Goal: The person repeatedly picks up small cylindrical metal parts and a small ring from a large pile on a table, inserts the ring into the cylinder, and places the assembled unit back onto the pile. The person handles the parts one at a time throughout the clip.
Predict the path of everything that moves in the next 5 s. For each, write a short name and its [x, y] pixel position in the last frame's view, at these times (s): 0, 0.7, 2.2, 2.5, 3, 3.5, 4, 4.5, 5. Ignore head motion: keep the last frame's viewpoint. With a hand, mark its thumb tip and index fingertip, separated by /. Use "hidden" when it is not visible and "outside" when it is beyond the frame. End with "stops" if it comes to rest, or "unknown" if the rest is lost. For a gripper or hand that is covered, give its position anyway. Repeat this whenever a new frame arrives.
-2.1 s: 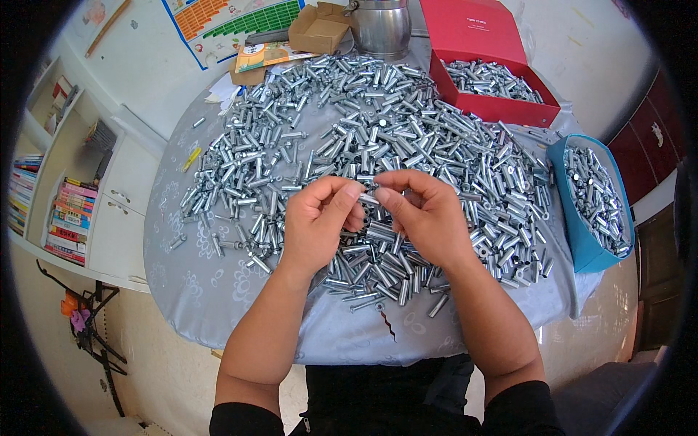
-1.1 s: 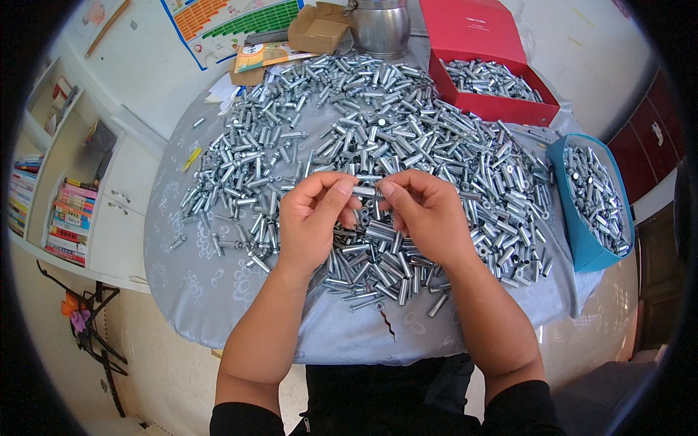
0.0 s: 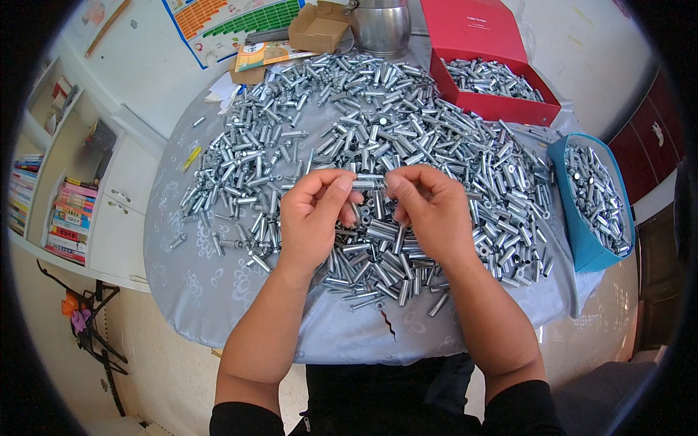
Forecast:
silver cylindrical metal sleeve part: [364, 184] [367, 187] [383, 175] hidden hidden hidden hidden hidden hidden
silver cylindrical metal sleeve part: hidden hidden hidden hidden [299, 222] [357, 189] [365, 187] stops
left hand: [343, 181]/[353, 177] [347, 181]/[355, 178] [328, 173]/[332, 169] [289, 187]/[290, 186] [293, 224]/[299, 211] [352, 197]/[351, 183] [346, 185]/[354, 186] stops
right hand: [392, 184]/[388, 180] [381, 198]/[381, 182] [408, 174]/[404, 170] [459, 151]/[463, 134] [437, 158]/[435, 146] [387, 184]/[385, 200] [386, 188]/[381, 178] stops

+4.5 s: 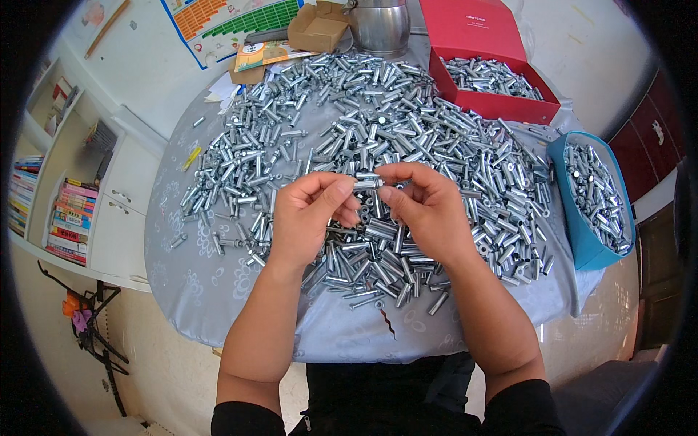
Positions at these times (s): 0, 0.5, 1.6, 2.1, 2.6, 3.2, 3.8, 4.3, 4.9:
silver cylindrical metal sleeve part: [365, 184] [365, 185] [364, 184] [368, 188] [367, 190] [367, 189] [361, 189] [372, 188] [390, 171]
left hand: [344, 183]/[352, 185] [344, 182]/[353, 181] [341, 181]/[351, 180] [347, 187]/[357, 183] [348, 192]/[357, 185] [344, 190]/[354, 185] [343, 191]/[349, 183] [336, 185]/[343, 182] [302, 180]/[305, 169]
right hand: [383, 188]/[381, 176] [383, 188]/[380, 179] [382, 190]/[378, 182] [383, 192]/[381, 179] [387, 194]/[381, 187] [393, 185]/[388, 175] [386, 198]/[385, 185] [387, 198]/[385, 177] [413, 175]/[412, 166]

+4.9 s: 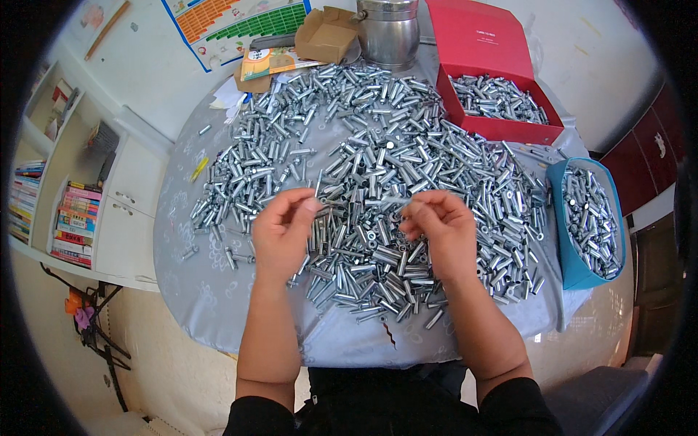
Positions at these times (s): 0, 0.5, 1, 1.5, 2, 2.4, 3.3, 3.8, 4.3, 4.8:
silver cylindrical metal sleeve part: hidden [318, 269] [352, 235] [375, 226] [371, 221] [374, 229] [371, 220] [370, 220] [369, 218] [366, 214]
left hand: [313, 207]/[316, 195] [317, 275]/[318, 265] [355, 244]/[354, 231] [361, 229]/[365, 220] [354, 222]/[360, 216] [359, 226]/[364, 219] [353, 220]/[358, 213] [350, 217]/[357, 213] [350, 217]/[355, 212] [345, 213]/[352, 210]
right hand: [417, 205]/[417, 196] [439, 191]/[440, 175] [398, 216]/[391, 217] [391, 224]/[389, 222] [386, 228]/[386, 212] [391, 220]/[387, 217] [386, 228]/[385, 215] [390, 224]/[390, 212] [389, 223]/[386, 215] [391, 226]/[392, 204]

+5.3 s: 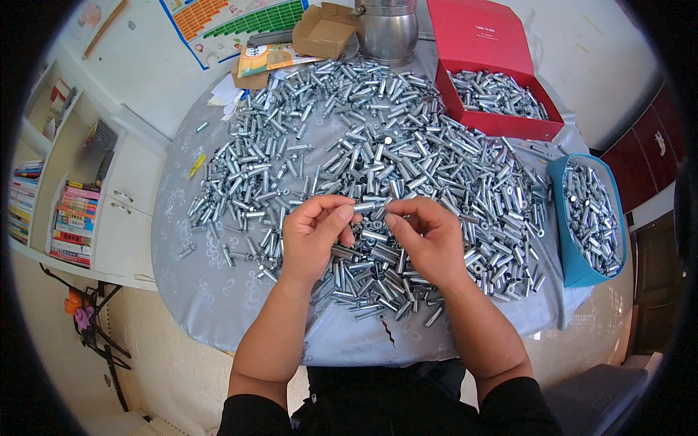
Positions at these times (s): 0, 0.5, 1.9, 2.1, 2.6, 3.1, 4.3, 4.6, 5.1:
silver cylindrical metal sleeve part: hidden hidden hidden [278, 210] [366, 215] stops
left hand: [347, 211]/[351, 204] [356, 218]/[359, 208] [283, 211]/[272, 204] [289, 211]/[280, 203] [357, 222]/[358, 208] [354, 217]/[360, 211] stops
right hand: [391, 223]/[392, 209] [390, 221]/[388, 209] [462, 181]/[467, 162] [437, 188]/[435, 172] [390, 218]/[385, 221] [389, 219]/[386, 211] stops

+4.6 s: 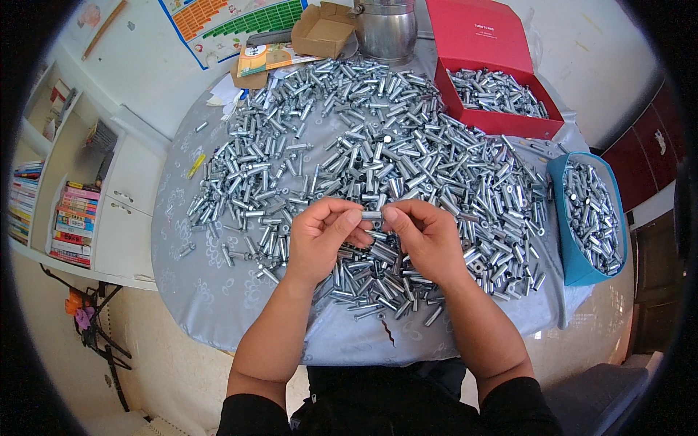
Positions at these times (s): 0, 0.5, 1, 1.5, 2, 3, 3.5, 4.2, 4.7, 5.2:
left hand: [353, 213]/[359, 210] [351, 211]/[357, 208] [350, 209]/[356, 210] [348, 206]/[356, 215] [354, 217]/[358, 205] [349, 210]/[354, 202] [352, 213]/[355, 202] [346, 211]/[349, 202] [349, 213]/[350, 201] [296, 226]/[289, 221]
right hand: [387, 218]/[387, 207] [385, 222]/[385, 208] [387, 222]/[387, 209] [387, 226]/[387, 212] [389, 219]/[388, 204] [394, 216]/[391, 203] [388, 221]/[386, 208] [399, 207]/[403, 189] [397, 212]/[397, 205] [438, 187]/[440, 185]

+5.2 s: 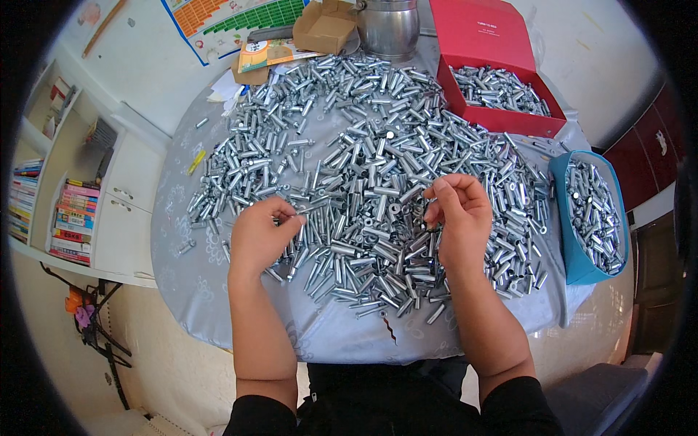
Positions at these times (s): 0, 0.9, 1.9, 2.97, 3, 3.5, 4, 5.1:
silver cylindrical metal sleeve part: hidden [374, 218] [371, 207] [377, 200] stops
left hand: [297, 222]/[290, 217] [365, 224]/[363, 211] [352, 206]/[360, 212] [359, 207]/[364, 195] [358, 207]/[364, 195] [360, 209]/[366, 200] stops
right hand: [441, 183]/[443, 182] [396, 208]/[395, 226] [391, 214]/[387, 205] [400, 199]/[396, 195] [400, 197]/[395, 194] [401, 202]/[396, 198] stops

